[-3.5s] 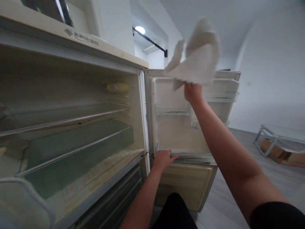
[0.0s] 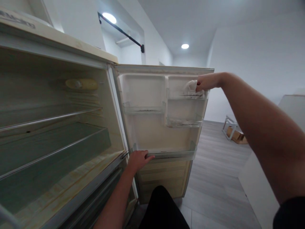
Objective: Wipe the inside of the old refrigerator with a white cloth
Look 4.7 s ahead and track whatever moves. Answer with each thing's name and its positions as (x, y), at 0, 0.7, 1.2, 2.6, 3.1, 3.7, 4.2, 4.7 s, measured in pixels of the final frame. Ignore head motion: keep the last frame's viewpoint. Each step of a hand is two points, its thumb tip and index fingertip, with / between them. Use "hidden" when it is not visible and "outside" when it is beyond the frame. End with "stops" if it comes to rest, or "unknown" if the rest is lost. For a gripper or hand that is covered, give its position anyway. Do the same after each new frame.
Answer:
white cloth: hidden (167, 94) (195, 95) (184, 104) (171, 109) (191, 111) (170, 115) (199, 123)

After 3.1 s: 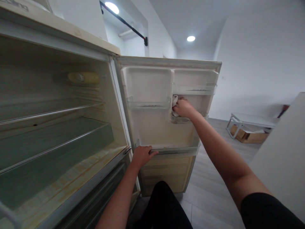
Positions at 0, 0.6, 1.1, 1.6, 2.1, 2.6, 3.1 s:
white cloth: (175, 106) (197, 108) (174, 112) (205, 121) (198, 123) (172, 124) (170, 154)
left hand: (158, 152)/(150, 155) (158, 153)/(149, 155) (158, 153)/(149, 156) (158, 152)/(150, 155) (158, 153)/(149, 156) (157, 152)/(149, 156) (166, 163)/(163, 149)
right hand: (174, 107)/(176, 106) (202, 111)/(197, 108) (168, 128)/(163, 121) (206, 129)/(206, 122) (205, 123)/(199, 120) (176, 123)/(175, 120) (168, 155)/(163, 153)

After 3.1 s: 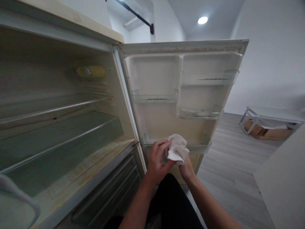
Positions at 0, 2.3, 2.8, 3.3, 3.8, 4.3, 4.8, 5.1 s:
white cloth: (177, 149) (160, 169) (151, 140) (145, 121) (155, 121) (150, 123) (147, 128) (161, 133)
left hand: (173, 158)/(170, 144) (178, 186)/(179, 187) (157, 145)/(155, 144) (159, 147)/(154, 150) stops

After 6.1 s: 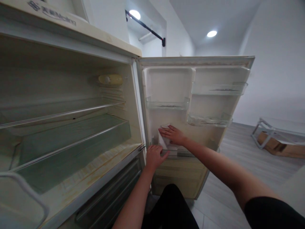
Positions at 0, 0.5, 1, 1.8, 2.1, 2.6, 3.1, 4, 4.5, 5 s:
white cloth: (165, 141) (172, 143) (192, 143) (172, 151) (205, 152) (154, 154) (163, 156) (167, 151) (203, 146) hidden
left hand: (168, 151)/(162, 154) (167, 152)/(161, 154) (168, 152)/(162, 154) (161, 162)/(159, 150) (158, 162)/(159, 162) (157, 172)/(158, 172) (153, 177)/(149, 184) (167, 154)/(162, 143) (169, 153)/(165, 146) (164, 153)/(163, 148)
right hand: (172, 141)/(160, 135) (180, 146)/(169, 142) (196, 136)/(185, 137) (171, 151)/(165, 151) (204, 153)/(199, 155) (159, 155)/(155, 149) (169, 157)/(164, 152) (159, 163)/(153, 155) (201, 147)/(206, 141) unknown

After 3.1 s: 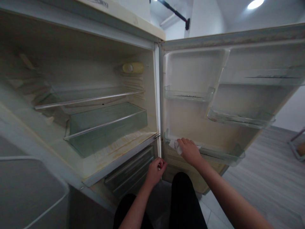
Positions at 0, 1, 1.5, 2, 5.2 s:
white cloth: (177, 146) (181, 143) (222, 143) hidden (141, 210)
white upper refrigerator door: (214, 99) (214, 98) (205, 95) (206, 95) (80, 87)
left hand: (166, 163)/(162, 168) (181, 145)/(177, 134) (183, 145)/(180, 137) (178, 143)/(178, 138) (73, 220)/(24, 220)
right hand: (183, 148)/(178, 142) (172, 152)/(167, 144) (219, 144)/(226, 138) unknown

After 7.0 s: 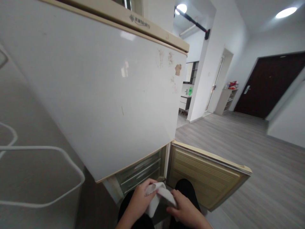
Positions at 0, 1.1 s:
white cloth: (158, 196) (160, 211)
left hand: (159, 191)/(160, 187) (163, 193)/(160, 199)
right hand: (169, 211)/(167, 197) (169, 214)/(169, 208)

